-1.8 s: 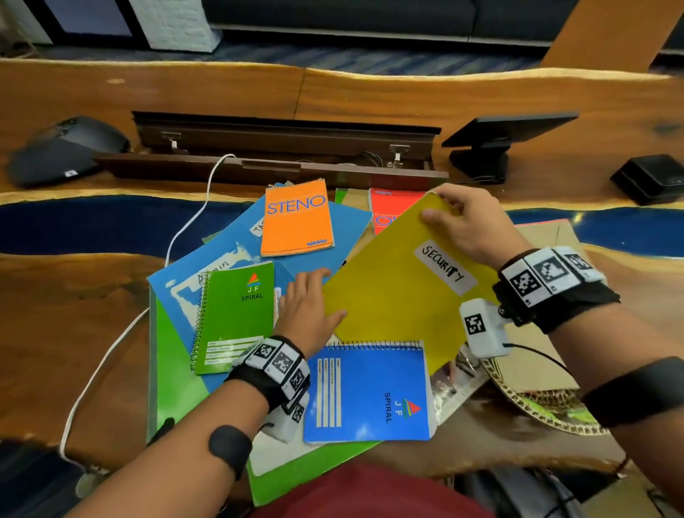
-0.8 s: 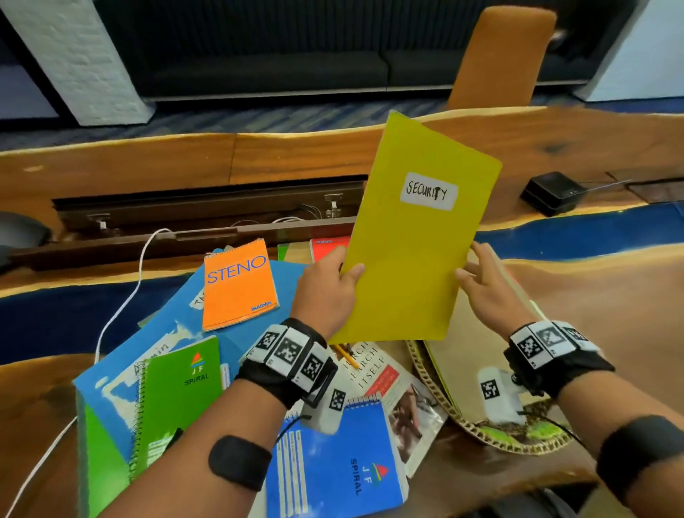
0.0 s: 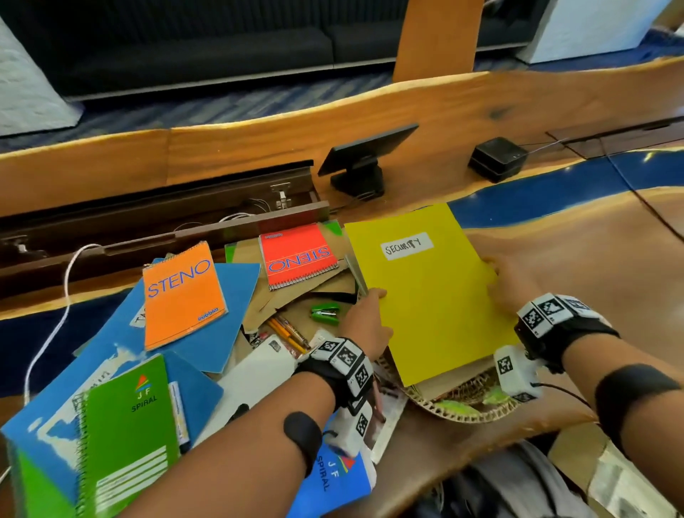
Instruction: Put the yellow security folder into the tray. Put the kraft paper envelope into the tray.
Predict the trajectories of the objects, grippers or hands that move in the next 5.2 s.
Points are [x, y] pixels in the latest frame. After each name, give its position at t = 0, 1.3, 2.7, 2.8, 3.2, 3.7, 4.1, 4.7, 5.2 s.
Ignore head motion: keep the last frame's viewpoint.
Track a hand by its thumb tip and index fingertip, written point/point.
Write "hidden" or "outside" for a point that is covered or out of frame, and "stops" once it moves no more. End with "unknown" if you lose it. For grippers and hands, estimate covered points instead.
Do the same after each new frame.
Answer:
plain kraft envelope: [280, 290] [280, 290] [286, 284] [288, 284] [288, 287] [296, 291] [284, 302] [293, 312] [300, 320]
left hand: [392, 330]/[384, 292] [375, 350]/[378, 335] [257, 319]/[256, 305] [255, 316]/[254, 296] [249, 309]/[259, 294] [268, 303]/[278, 296] [313, 318]/[300, 334] [251, 334]/[250, 325] [257, 334]/[248, 324]
right hand: [496, 287]/[486, 260] [406, 292]/[398, 278] [303, 314]/[292, 290] [302, 311]/[293, 291] [305, 297]/[297, 288] [332, 305]/[316, 286] [355, 296]/[334, 286] [347, 303]/[325, 301] [336, 302]/[322, 302]

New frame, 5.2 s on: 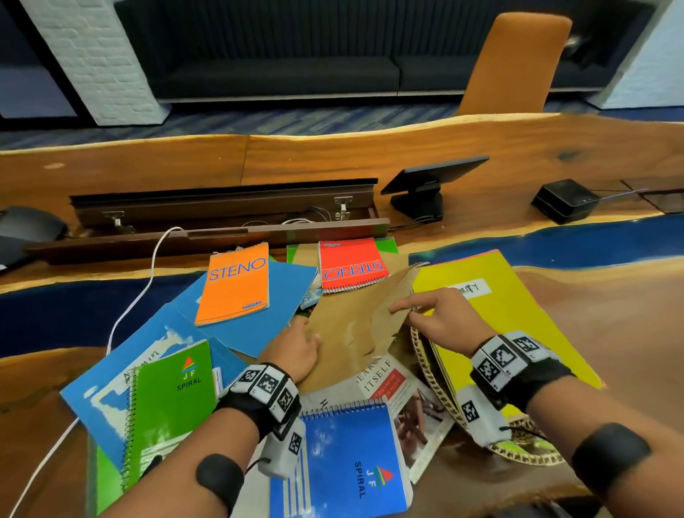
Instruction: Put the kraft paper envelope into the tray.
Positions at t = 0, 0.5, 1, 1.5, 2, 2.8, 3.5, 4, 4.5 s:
plain kraft envelope: [355, 326] [416, 341] [486, 319] [511, 343] [512, 339] [476, 313] stops
kraft envelope with clear-taped flap: [391, 263] [391, 263] [391, 263] [391, 263] [391, 263] [391, 263] [365, 279] [351, 273] [347, 273]
left hand: [318, 331]/[308, 320] [334, 341]/[354, 317] [403, 349]/[414, 328] [453, 362]/[455, 337] [449, 359]/[445, 338] [369, 349]/[376, 341] [307, 364]/[322, 333] [314, 365]/[322, 329] [314, 364]/[323, 329]
right hand: [402, 313]/[389, 310] [488, 303]/[457, 310] [538, 312]/[510, 287] [571, 325]/[546, 312] [556, 334]/[531, 313] [420, 319]/[406, 307] [370, 326]/[366, 319] [378, 325]/[377, 298] [388, 315]/[369, 299]

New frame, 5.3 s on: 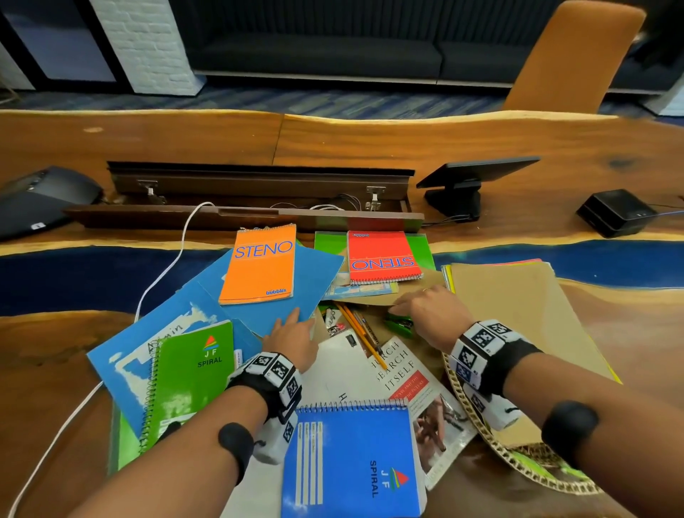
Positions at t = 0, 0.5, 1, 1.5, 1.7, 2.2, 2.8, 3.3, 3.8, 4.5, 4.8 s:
kraft envelope with clear-taped flap: [404, 289] [402, 295] [408, 298] [408, 298] [407, 294] [405, 258] [407, 207] [444, 252] [502, 226] [529, 344] [521, 347]
left hand: [311, 340]/[311, 315] [318, 338]/[320, 311] [377, 312]/[385, 305] [358, 300]/[373, 303] [346, 292]/[361, 289] [345, 257]/[346, 242] [334, 252]/[335, 243] [387, 226]/[387, 219] [418, 272]/[389, 229] [485, 364]/[482, 333] [476, 373]/[475, 342]
right hand: [412, 313]/[385, 307] [397, 332]/[373, 313] [404, 330]/[378, 301] [457, 328]/[451, 296] [454, 325]/[447, 291] [465, 257]/[467, 260] [505, 212]/[533, 175] [470, 221]/[447, 212] [601, 222]/[600, 205] [573, 346]/[591, 309] [568, 346]/[565, 321]

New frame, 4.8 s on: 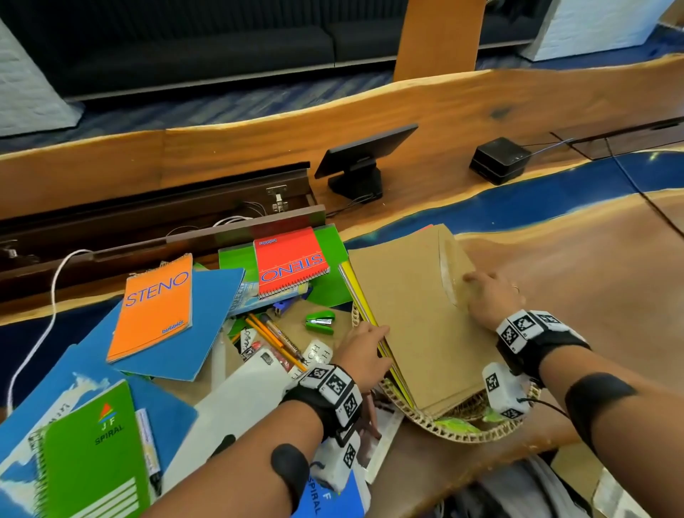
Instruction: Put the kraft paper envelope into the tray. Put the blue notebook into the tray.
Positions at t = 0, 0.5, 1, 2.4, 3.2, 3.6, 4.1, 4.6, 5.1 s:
kraft envelope with clear-taped flap: [425, 315] [428, 318] [367, 328] stops
kraft envelope with white-taped flap: [212, 374] [212, 374] [212, 374] [204, 374] [221, 354] [235, 343] [258, 330] [274, 299] [333, 260]
left hand: [391, 353]/[387, 322] [387, 353]/[391, 325] [246, 398]/[256, 381] [182, 443]/[174, 406] [184, 451]/[175, 407] [183, 452]/[178, 409] [184, 452]/[178, 409] [183, 406]/[180, 375] [275, 331]/[272, 340]
right hand: [470, 300]/[465, 276] [425, 296]/[419, 264] [306, 373]/[290, 364] [225, 357]/[229, 364] [247, 321]/[251, 322] [276, 305]/[280, 306] [294, 283]/[298, 284] [326, 231]/[319, 225] [411, 193]/[406, 186]

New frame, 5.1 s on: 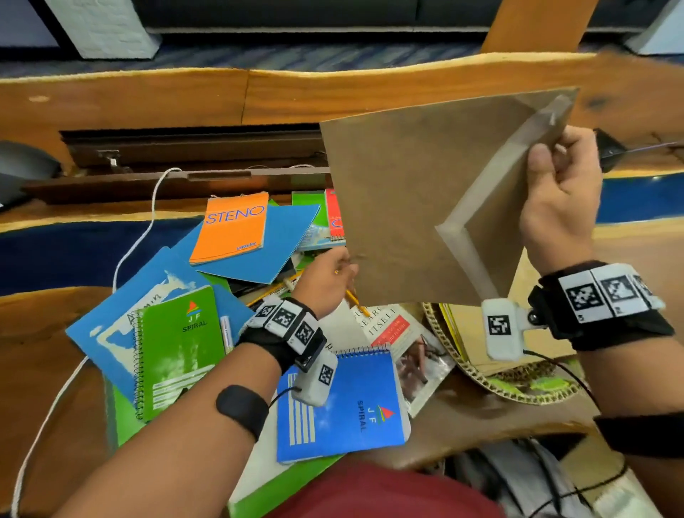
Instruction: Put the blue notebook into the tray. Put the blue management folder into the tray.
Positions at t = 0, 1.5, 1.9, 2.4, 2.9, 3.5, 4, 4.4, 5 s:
kraft envelope with white-taped flap: [438, 203] [486, 283] [485, 284] [491, 284] [497, 281] stops
blue spiral notebook: [344, 406] [344, 406] [344, 406] [344, 406] [344, 406] [341, 403] [343, 356] [335, 365] [328, 368]
blue Admin folder: [139, 315] [139, 315] [139, 315] [139, 315] [139, 315] [139, 315] [139, 315] [139, 315] [153, 315]
left hand: [359, 264]/[353, 272] [456, 328]/[462, 303] [453, 322]/[452, 292] [447, 316]/[453, 290] [356, 322]/[366, 314] [250, 362]/[257, 345] [227, 378]/[221, 354] [176, 375]/[153, 358] [179, 374]/[127, 360]
right hand: [545, 144]/[545, 135] [558, 283]/[549, 256] [536, 286]/[550, 265] [536, 281]/[550, 255] [406, 309]/[390, 300] [373, 358]/[369, 350] [363, 301]/[357, 299] [344, 318]/[331, 299] [343, 364]/[317, 339]

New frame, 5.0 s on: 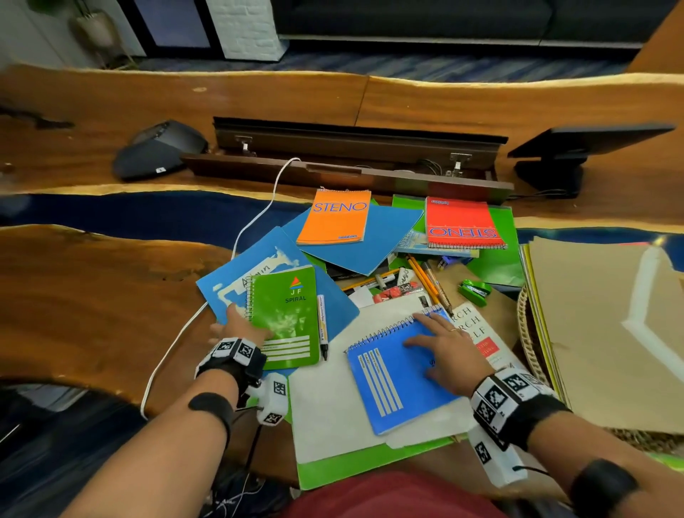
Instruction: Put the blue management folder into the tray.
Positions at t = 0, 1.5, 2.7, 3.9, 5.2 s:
kraft envelope with white-taped flap: [615, 326] [615, 326] [615, 326] [617, 350] [630, 360]
blue spiral notebook: [406, 368] [403, 374] [424, 392] stops
blue Admin folder: [262, 280] [263, 256] [455, 259] [452, 276] [449, 276]
left hand: [273, 336]/[236, 312] [233, 258]/[231, 251] [415, 228]/[417, 211] [424, 266]/[415, 245] [421, 267]/[418, 245]
right hand: [425, 369]/[402, 338] [424, 372]/[403, 345] [522, 285]/[534, 258] [550, 261]/[531, 229] [576, 259]/[566, 264]

